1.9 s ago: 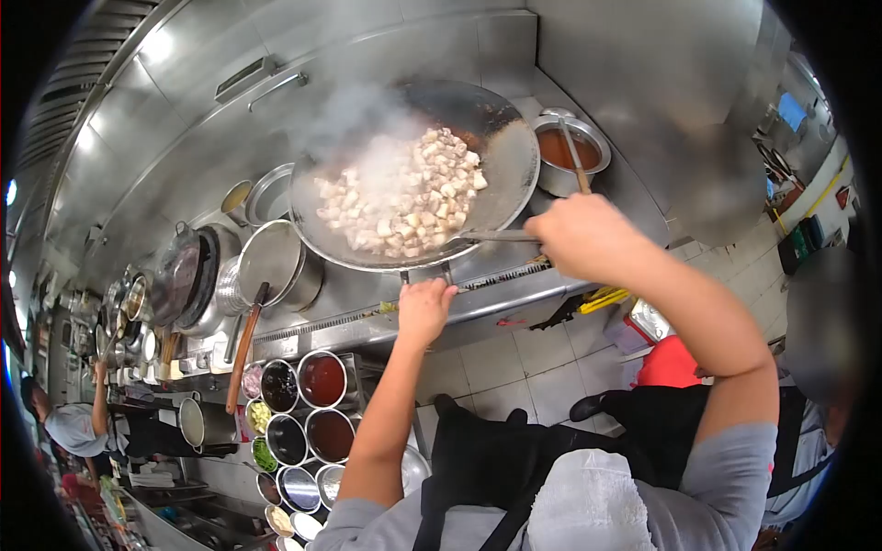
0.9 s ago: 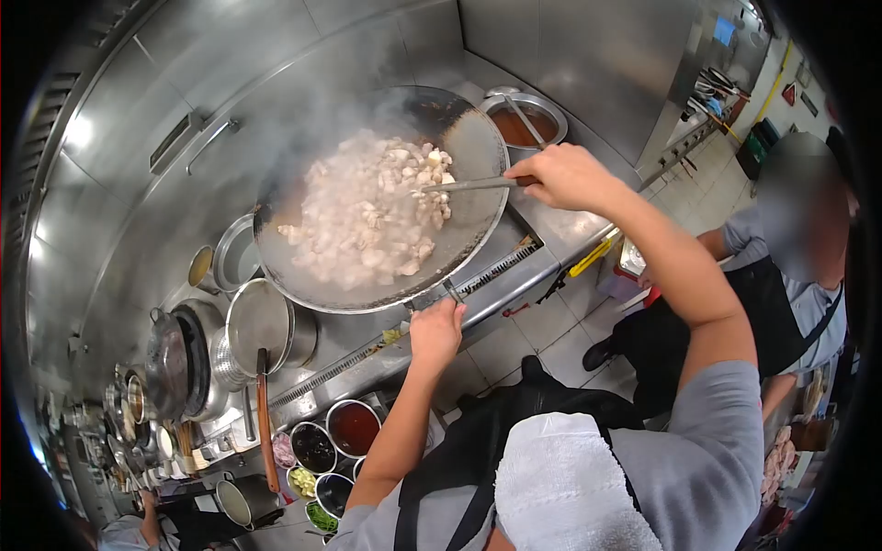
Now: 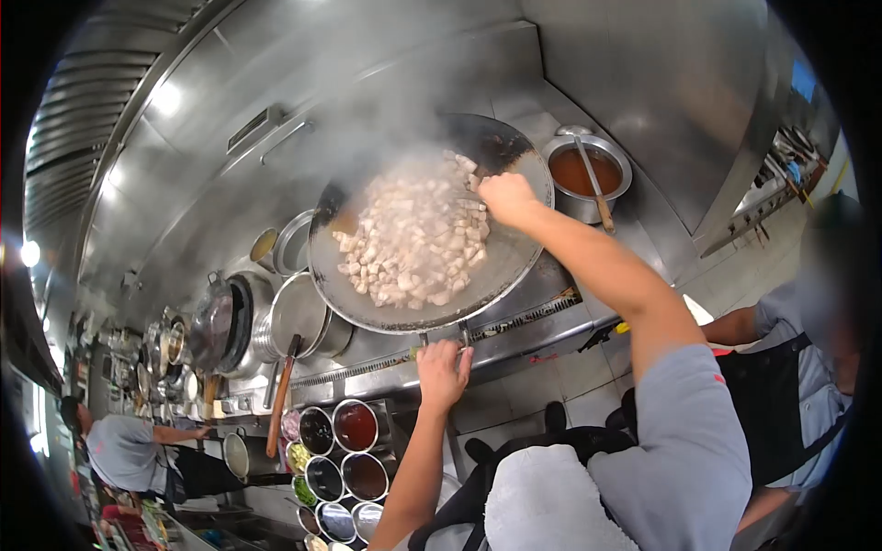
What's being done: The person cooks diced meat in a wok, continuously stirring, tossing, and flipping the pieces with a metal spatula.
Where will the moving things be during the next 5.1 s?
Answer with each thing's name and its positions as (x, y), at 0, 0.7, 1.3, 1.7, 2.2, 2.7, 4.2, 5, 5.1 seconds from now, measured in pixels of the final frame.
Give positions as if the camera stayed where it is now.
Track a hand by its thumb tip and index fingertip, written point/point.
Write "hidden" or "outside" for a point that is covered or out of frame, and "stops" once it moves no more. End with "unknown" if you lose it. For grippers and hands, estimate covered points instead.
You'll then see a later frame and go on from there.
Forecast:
metal spatula: (475, 185) (404, 335) (431, 248) (490, 278) (503, 282) (508, 268) (430, 210) (525, 182) (504, 186)
large wok: (430, 223) (386, 256) (394, 247) (412, 245) (450, 239) (455, 226) (410, 223) stops
diced meat: (413, 231) (341, 280) (390, 241) (404, 248) (449, 246) (461, 231) (398, 236) (408, 243) (413, 244)
left hand: (469, 347)/(460, 347) (449, 362)/(452, 350) (456, 359)/(455, 350) (461, 359)/(457, 352) (479, 353)/(468, 353) (479, 348)/(468, 352) (468, 347)/(452, 353) stops
right hand: (496, 199)/(492, 195) (456, 354)/(449, 331) (444, 258)/(436, 248) (535, 331)/(530, 297) (552, 317)/(544, 299) (555, 307)/(544, 316) (486, 199)/(487, 192) (571, 180)/(584, 176) (552, 189)/(559, 181)

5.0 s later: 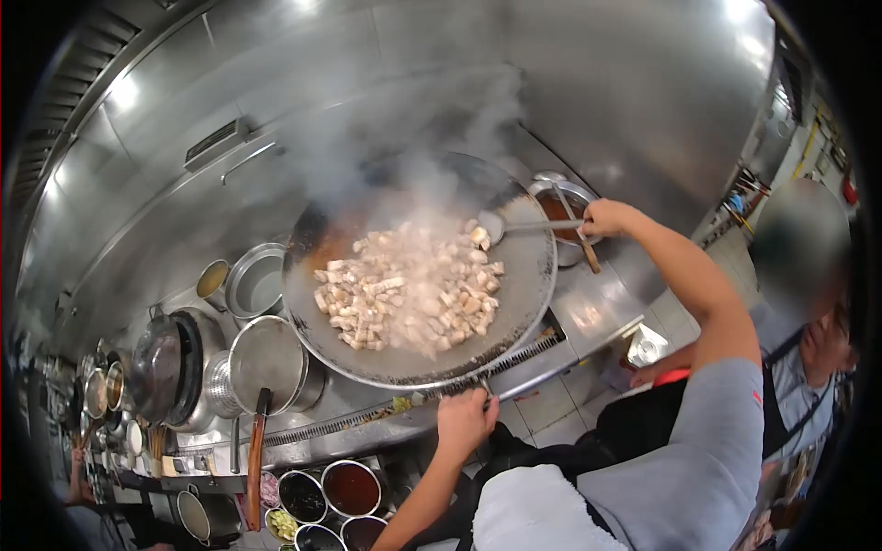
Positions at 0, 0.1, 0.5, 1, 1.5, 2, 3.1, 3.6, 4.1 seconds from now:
metal spatula: (535, 226) (507, 227) (435, 239) (467, 310) (501, 374) (451, 304) (381, 295) (453, 310) (577, 362)
large wok: (420, 270) (421, 266) (432, 259) (421, 279) (404, 290) (422, 285) (405, 285) (408, 296) (414, 288)
diced meat: (408, 285) (409, 285) (406, 282) (409, 300) (380, 332) (405, 276) (402, 271) (406, 296) (405, 329)
right hand: (582, 227)/(591, 223) (557, 233)/(561, 225) (477, 231)/(473, 228) (562, 320)/(556, 308) (583, 400)/(563, 379) (470, 307)/(467, 297) (405, 311)/(400, 306) (518, 335)/(504, 324) (666, 380)/(643, 357)

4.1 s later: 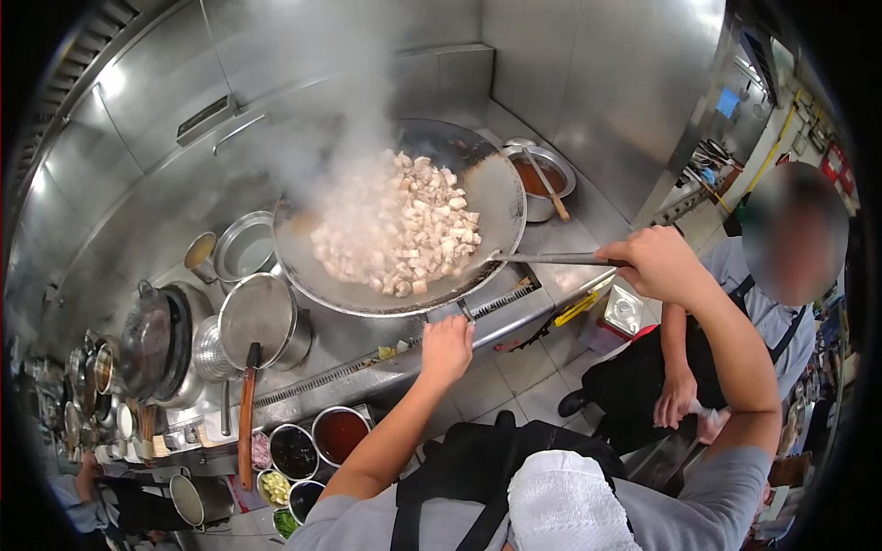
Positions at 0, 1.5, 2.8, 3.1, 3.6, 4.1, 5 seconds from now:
metal spatula: (544, 258) (515, 253) (528, 217) (518, 150) (423, 165) (461, 125) (440, 182)
large wok: (400, 218) (433, 218) (427, 206) (413, 199) (415, 198) (416, 201) (408, 202)
diced meat: (395, 226) (424, 225) (428, 204) (407, 194) (399, 217) (407, 212) (407, 229)
left hand: (472, 324)/(463, 324) (484, 318)/(470, 327) (488, 317)/(466, 325) (480, 306)/(465, 319) (468, 303)/(463, 317) stops
right hand: (627, 270)/(602, 251) (571, 304)/(568, 287) (571, 249)/(575, 242) (560, 160)/(564, 156) (457, 151)/(451, 150) (510, 117)/(509, 111) (489, 156)/(482, 151)

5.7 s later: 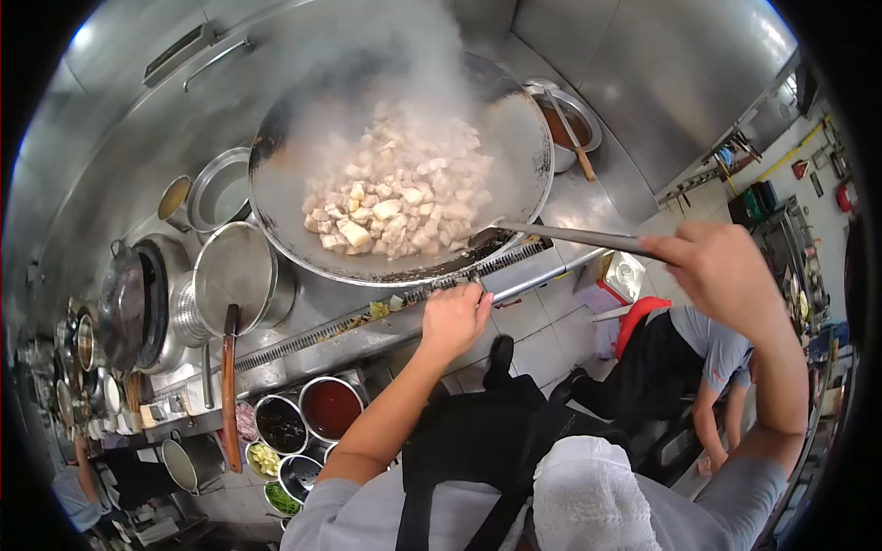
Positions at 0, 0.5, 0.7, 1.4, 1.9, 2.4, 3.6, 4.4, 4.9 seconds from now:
metal spatula: (565, 234) (502, 211) (544, 240) hidden hidden hidden hidden hidden hidden
large wok: (401, 168) (402, 164) (403, 161) (415, 150) (450, 158) (455, 150) (411, 150) stops
diced meat: (398, 186) (397, 169) (403, 174) (415, 157) stops
left hand: (490, 295)/(475, 299) (497, 289)/(477, 302) (496, 288)/(476, 302) (496, 291)/(480, 283) (534, 320)/(534, 305) (529, 312)/(514, 296) (516, 336)/(512, 300) (474, 450)/(472, 444) (576, 486)/(576, 470)
right hand: (681, 264)/(655, 240) (517, 235)/(517, 226) (573, 290)/(571, 269) (651, 471)/(647, 472) (674, 473)/(675, 474) (676, 474)/(676, 474) (600, 462)/(600, 461) (587, 474)/(587, 470) (644, 478)/(622, 491)

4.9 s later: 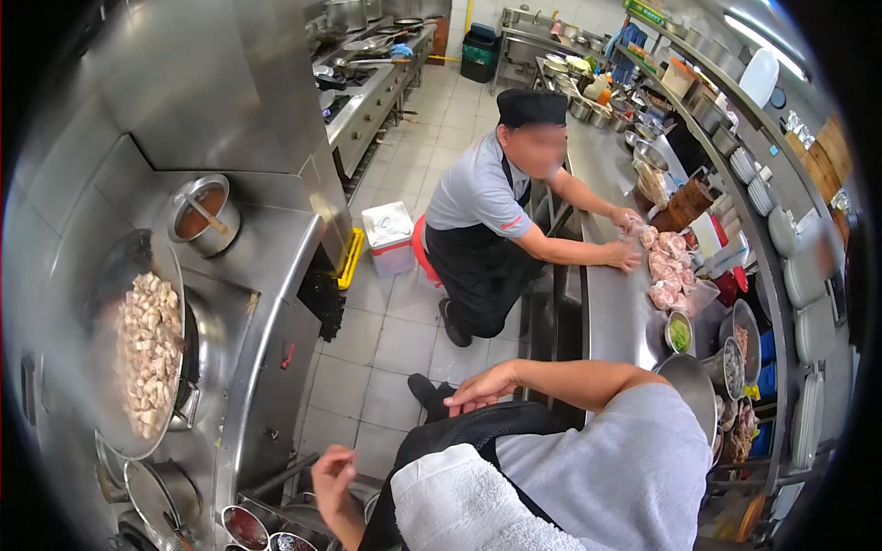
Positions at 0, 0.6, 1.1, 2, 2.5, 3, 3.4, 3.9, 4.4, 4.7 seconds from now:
metal spatula: hidden hidden hidden (133, 353) (152, 346) (129, 310) (134, 331) (135, 347) (132, 351) (131, 369)
diced meat: (147, 353) (147, 353) (147, 353) (147, 353) (148, 358) (133, 367) (149, 363) (146, 356) (127, 367) (141, 354)
left hand: (356, 468)/(352, 452) (376, 446)/(368, 442) (284, 513)/(257, 478) (197, 410)/(184, 400) (192, 397)/(183, 395) (188, 393)/(187, 400) stops
right hand: (444, 399)/(452, 421) (399, 348)/(409, 380) (314, 449)/(337, 465) (156, 352)/(156, 339) (170, 352)/(162, 335) (150, 268)/(144, 262) (146, 311)/(145, 312) (152, 336)/(147, 335) (155, 311)/(149, 309) (145, 355)/(143, 355)

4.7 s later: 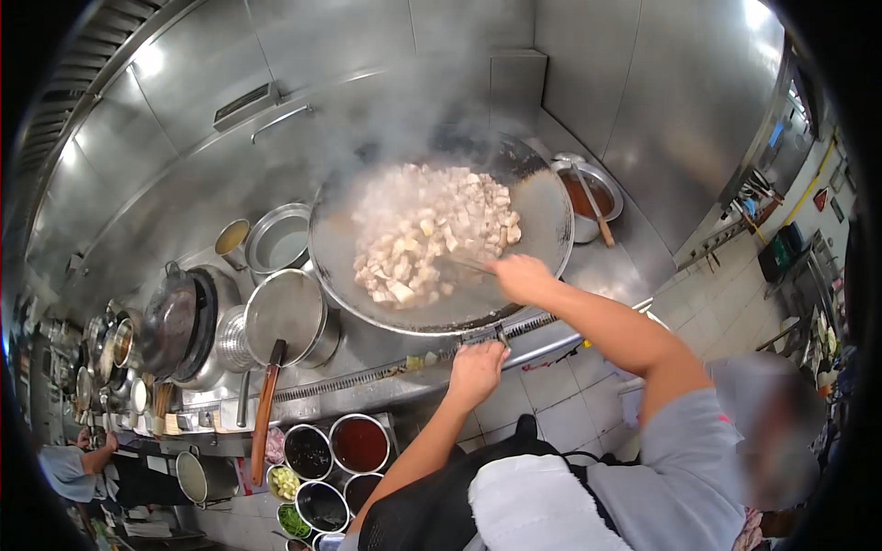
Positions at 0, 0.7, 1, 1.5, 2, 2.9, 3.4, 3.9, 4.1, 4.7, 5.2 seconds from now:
metal spatula: (469, 263) (527, 276) (584, 294) (481, 206) (544, 180) (451, 170) (521, 192) (535, 176) (492, 191) (523, 243) (558, 274)
diced meat: (433, 231) (431, 239) (433, 237) (420, 228) (433, 229) (420, 239) (433, 240) (428, 248) (426, 254) (444, 246) (437, 250)
right hand: (502, 275)/(492, 267) (593, 303)/(576, 281) (643, 314)/(628, 293) (510, 219)/(495, 212) (592, 205)/(578, 193) (498, 168)/(492, 164) (573, 192)/(575, 182) (574, 172)/(575, 166) (515, 192)/(510, 187) (568, 253)/(570, 252) (648, 308)/(631, 279)

